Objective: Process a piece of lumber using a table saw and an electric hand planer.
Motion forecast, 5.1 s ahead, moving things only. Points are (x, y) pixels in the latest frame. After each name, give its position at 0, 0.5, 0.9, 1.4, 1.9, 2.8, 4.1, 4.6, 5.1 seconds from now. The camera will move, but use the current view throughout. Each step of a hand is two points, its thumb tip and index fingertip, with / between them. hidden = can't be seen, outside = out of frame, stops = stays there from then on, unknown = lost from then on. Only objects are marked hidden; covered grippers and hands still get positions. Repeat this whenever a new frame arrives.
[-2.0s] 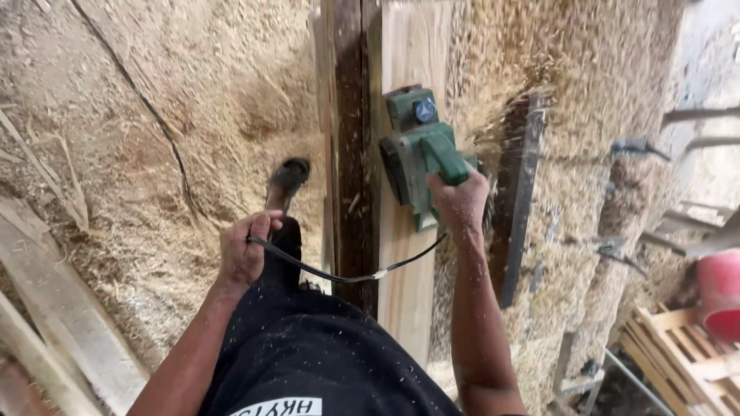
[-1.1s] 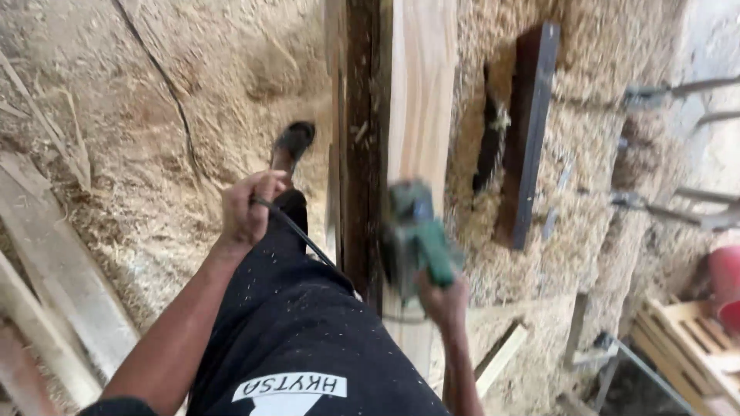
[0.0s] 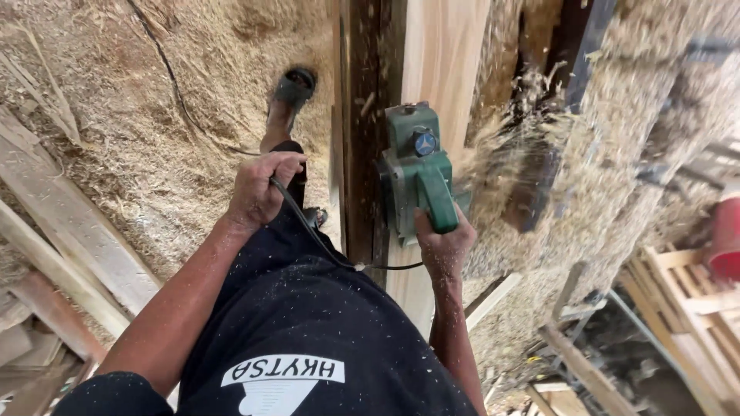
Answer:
green electric hand planer with cord: (419, 173) outside outside (467, 410) outside outside (574, 262) (581, 280) (581, 280)
wooden plank with one planed face: (437, 92) (437, 92) (437, 92) (437, 92) (402, 133) (373, 135) (371, 95) (382, 88) (341, 93)
left hand: (295, 162)/(301, 158) (224, 36)/(243, 46) (191, 134)/(210, 131) (315, 343)/(330, 289) (393, 332)/(389, 299) (342, 341)/(310, 316) (414, 320)/(395, 322) (430, 336)/(380, 309) (434, 281)/(405, 270)
right hand: (421, 211)/(428, 208) outside outside (481, 401)/(476, 395) outside (493, 407)/(492, 403) (589, 232)/(597, 228) (548, 266)/(560, 268) (518, 293)/(502, 294)

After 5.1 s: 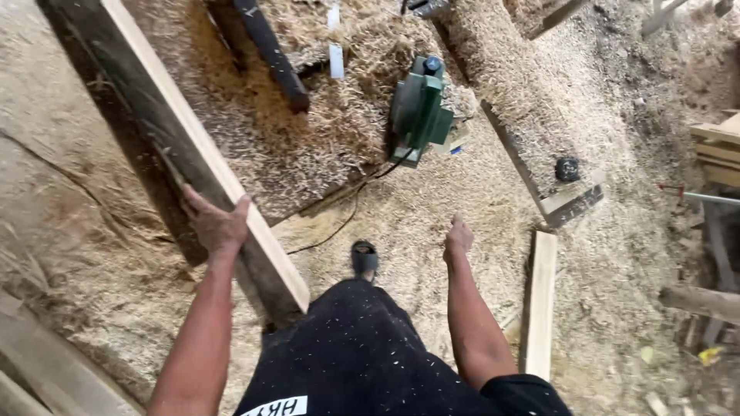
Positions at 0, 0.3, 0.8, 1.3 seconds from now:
wooden plank with one planed face: (179, 133) (169, 162) (160, 142) (178, 149)
left hand: (246, 198)/(173, 185) (232, 213)/(161, 199) (233, 209)/(161, 196) (239, 202)/(169, 189)
right hand: (458, 210)/(450, 226) (455, 163)/(445, 172) (452, 123)/(440, 121) (427, 176)/(427, 182)

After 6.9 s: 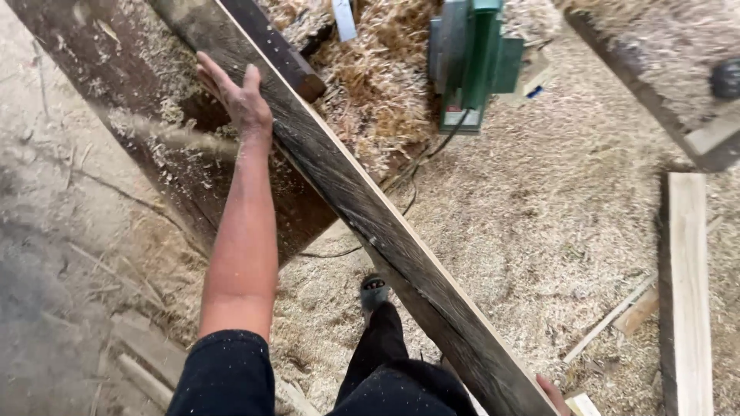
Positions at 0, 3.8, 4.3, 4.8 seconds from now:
wooden plank with one planed face: (330, 173) (330, 161) (315, 140) (282, 96)

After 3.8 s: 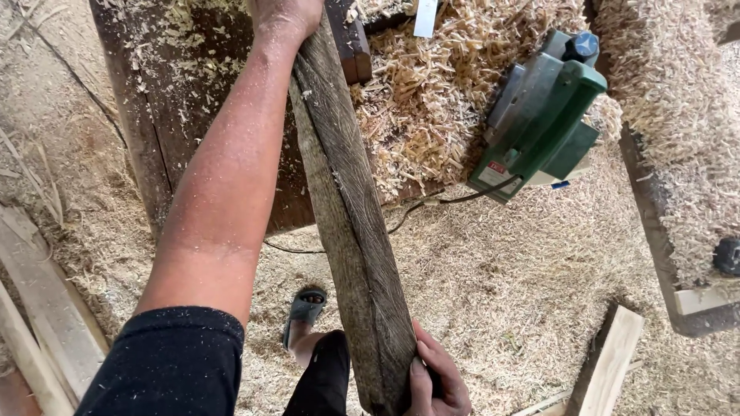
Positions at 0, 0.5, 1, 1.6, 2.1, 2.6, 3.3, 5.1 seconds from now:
wooden plank with one planed face: (330, 144) (323, 114) (311, 46) (307, 10) outside outside outside outside
right hand: (419, 357)/(419, 345) (416, 313)/(409, 303) (410, 275)/(409, 257) (404, 261)/(404, 243) (389, 219)/(387, 204) (378, 176)/(376, 160) (369, 125)/(368, 104) (300, 1)/outside

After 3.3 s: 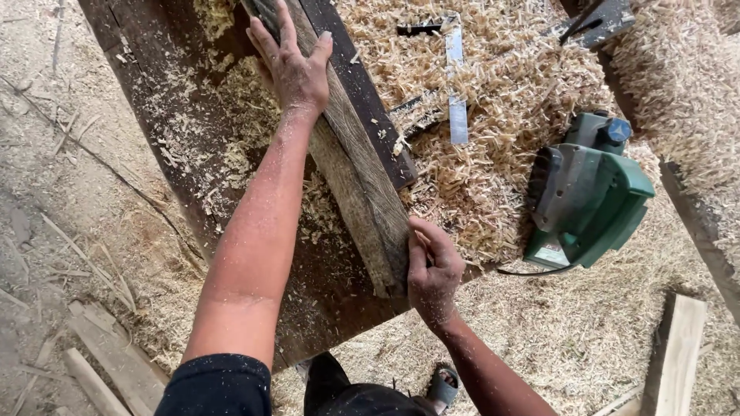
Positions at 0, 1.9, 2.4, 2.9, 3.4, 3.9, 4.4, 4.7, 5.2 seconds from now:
wooden plank with one planed face: (314, 92) (294, 78) (321, 86) (315, 57) (305, 35) outside outside outside outside
left hand: (326, 35)/outside (223, 129)/(196, 123) unknown
right hand: (416, 236)/(413, 221) (341, 152)/(358, 108) (329, 124)/(356, 75) (330, 81)/(353, 40) (330, 48)/(339, 21) (320, 11)/outside outside outside outside

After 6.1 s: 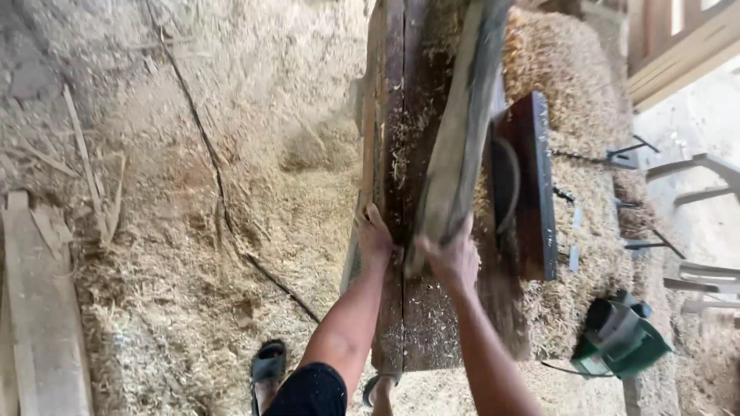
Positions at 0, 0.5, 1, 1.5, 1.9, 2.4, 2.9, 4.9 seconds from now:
wooden plank with one planed face: (462, 121) (419, 234) (462, 297) (463, 310) (459, 304) (458, 334) (414, 283) (359, 200)
left hand: (370, 203)/(359, 204) outside/(364, 369) outside/(432, 409) outside outside outside (264, 271)/(241, 260) (212, 391)/(222, 394)
right hand: (417, 240)/(478, 211) (410, 390)/(394, 384) outside/(432, 410) outside outside outside outside (380, 191)/(425, 179)

